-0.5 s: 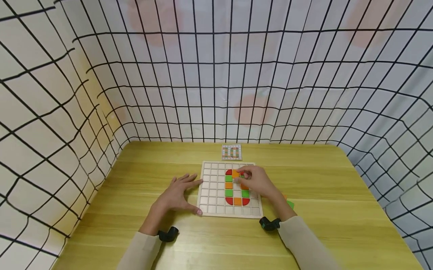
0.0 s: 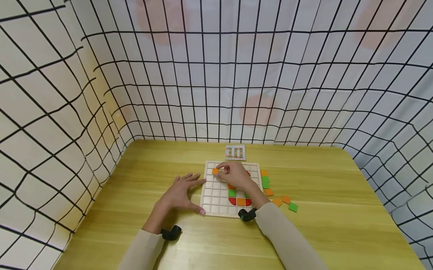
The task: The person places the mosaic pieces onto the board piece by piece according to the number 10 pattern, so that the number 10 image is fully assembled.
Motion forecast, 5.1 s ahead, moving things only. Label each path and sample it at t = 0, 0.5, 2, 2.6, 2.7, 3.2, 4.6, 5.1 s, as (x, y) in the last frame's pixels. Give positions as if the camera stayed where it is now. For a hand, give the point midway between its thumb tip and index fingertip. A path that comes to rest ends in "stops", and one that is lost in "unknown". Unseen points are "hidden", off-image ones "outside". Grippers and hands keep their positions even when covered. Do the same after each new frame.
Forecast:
green square tile: (265, 180) (265, 180) hidden (273, 179) (273, 179) (274, 179) (236, 170) (222, 171)
right hand: (218, 171) (213, 170) (266, 174) (278, 176) (278, 177) (277, 180) (238, 171) (224, 171)

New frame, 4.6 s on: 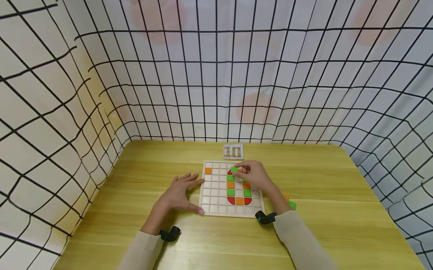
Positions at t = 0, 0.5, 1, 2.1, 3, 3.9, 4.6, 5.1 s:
green square tile: (234, 170) (220, 170) (216, 170) stops
orange square tile: (262, 172) (262, 172) (262, 172) (262, 172) (266, 173) (267, 173) (244, 171) (223, 175)
right hand: (236, 170) (222, 171) (218, 170) (232, 168) (268, 170) (270, 174) (247, 172) (226, 175)

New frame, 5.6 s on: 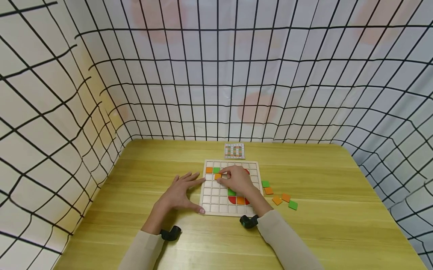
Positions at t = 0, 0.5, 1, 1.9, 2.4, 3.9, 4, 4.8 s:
green square tile: (293, 205) (293, 205) (293, 205) (294, 205) (294, 204) (257, 182) (249, 181) (217, 183)
right hand: (220, 176) (219, 176) (225, 175) (274, 186) (290, 200) (257, 185) (252, 184) (218, 184)

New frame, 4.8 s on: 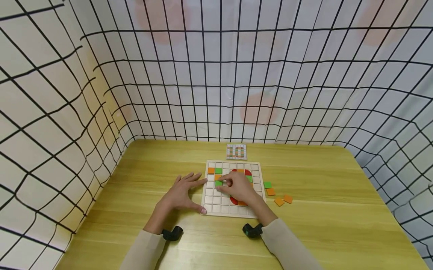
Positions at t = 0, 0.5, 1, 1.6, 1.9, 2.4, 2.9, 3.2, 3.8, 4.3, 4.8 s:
orange square tile: (288, 200) (288, 200) (288, 200) hidden hidden hidden (290, 198) (291, 198) (279, 191) (257, 187) (239, 188)
right hand: (220, 184) (219, 184) (221, 184) (248, 182) (262, 185) (280, 190) (289, 196) (292, 198) (281, 192) (259, 188) (241, 189)

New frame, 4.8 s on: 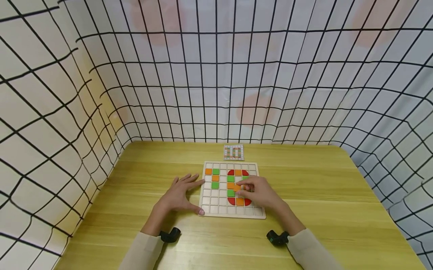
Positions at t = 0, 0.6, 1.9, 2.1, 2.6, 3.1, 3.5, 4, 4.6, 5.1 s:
orange square tile: (236, 188) (219, 190) (215, 193) stops
green square tile: (265, 185) (265, 185) (265, 185) (265, 185) (265, 185) (265, 184) (270, 182) (271, 182) (270, 179) (251, 183)
right hand: (239, 189) (221, 190) (224, 189) (233, 187) (260, 184) (271, 183) (276, 179) (275, 182) (273, 181) (254, 185)

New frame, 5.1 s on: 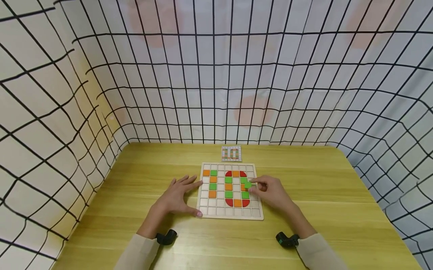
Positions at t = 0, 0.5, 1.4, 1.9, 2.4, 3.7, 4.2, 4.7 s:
green square tile: (248, 184) (222, 196) (213, 201) stops
right hand: (252, 186) (227, 197) (217, 201) (217, 201) (237, 194) (279, 200) (283, 200) (283, 199)

